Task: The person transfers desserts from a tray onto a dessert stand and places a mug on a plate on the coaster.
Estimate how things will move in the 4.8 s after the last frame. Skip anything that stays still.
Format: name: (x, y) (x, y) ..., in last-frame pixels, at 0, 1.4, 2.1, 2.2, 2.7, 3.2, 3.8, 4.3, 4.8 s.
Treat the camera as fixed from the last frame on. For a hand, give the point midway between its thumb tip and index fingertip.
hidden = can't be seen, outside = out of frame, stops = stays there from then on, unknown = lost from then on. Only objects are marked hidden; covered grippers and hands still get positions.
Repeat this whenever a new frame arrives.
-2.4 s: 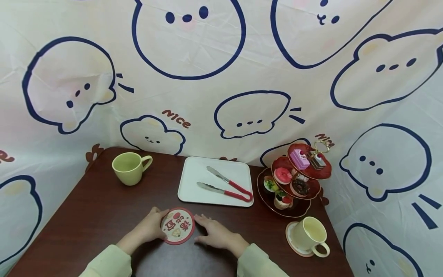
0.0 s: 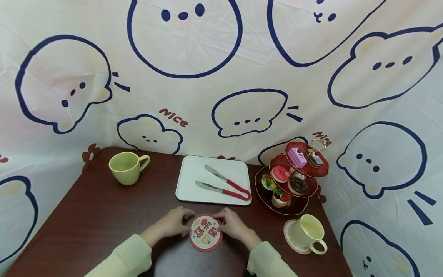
round red-rimmed printed coaster: (206, 232) (228, 231) (239, 230) (241, 230) (248, 231) (253, 230) stops
left hand: (188, 223) (156, 194) (133, 189) (130, 188) (113, 181) (111, 171) (117, 166) stops
right hand: (210, 223) (232, 223) (244, 224) (246, 224) (254, 224) (258, 223) stops

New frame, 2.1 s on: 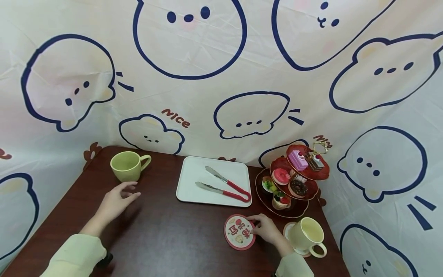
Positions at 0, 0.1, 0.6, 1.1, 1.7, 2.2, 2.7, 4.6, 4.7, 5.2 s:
round red-rimmed printed coaster: (239, 232) (241, 232) (248, 232) (253, 232) stops
wide light green mug: (127, 167) (127, 167) (127, 167) (127, 167) (127, 166) (127, 166) (126, 167) (137, 169) (140, 169) (156, 174)
left hand: (134, 189) (131, 188) (114, 180) (113, 171) (119, 165) (120, 165) (121, 166) (133, 166) (135, 167) (152, 173)
right hand: (244, 225) (246, 226) (254, 226) (258, 225) (258, 223) (258, 224) (259, 225) (254, 215) (253, 213) (248, 203)

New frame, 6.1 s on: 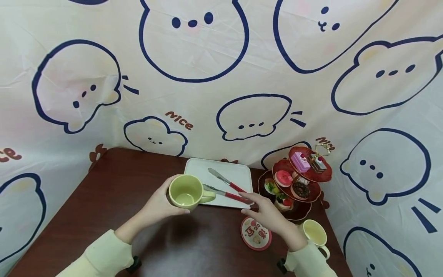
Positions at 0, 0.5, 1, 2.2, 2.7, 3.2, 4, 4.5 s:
wide light green mug: (186, 192) (195, 199) (206, 204) (221, 206) (232, 210) (246, 211) (260, 218) hidden
left hand: (182, 193) (192, 201) (202, 205) (215, 204) (201, 195) (183, 191) (156, 186) unknown
right hand: (236, 202) (228, 203) (224, 210) (232, 217) (243, 219) (257, 221) (269, 227) unknown

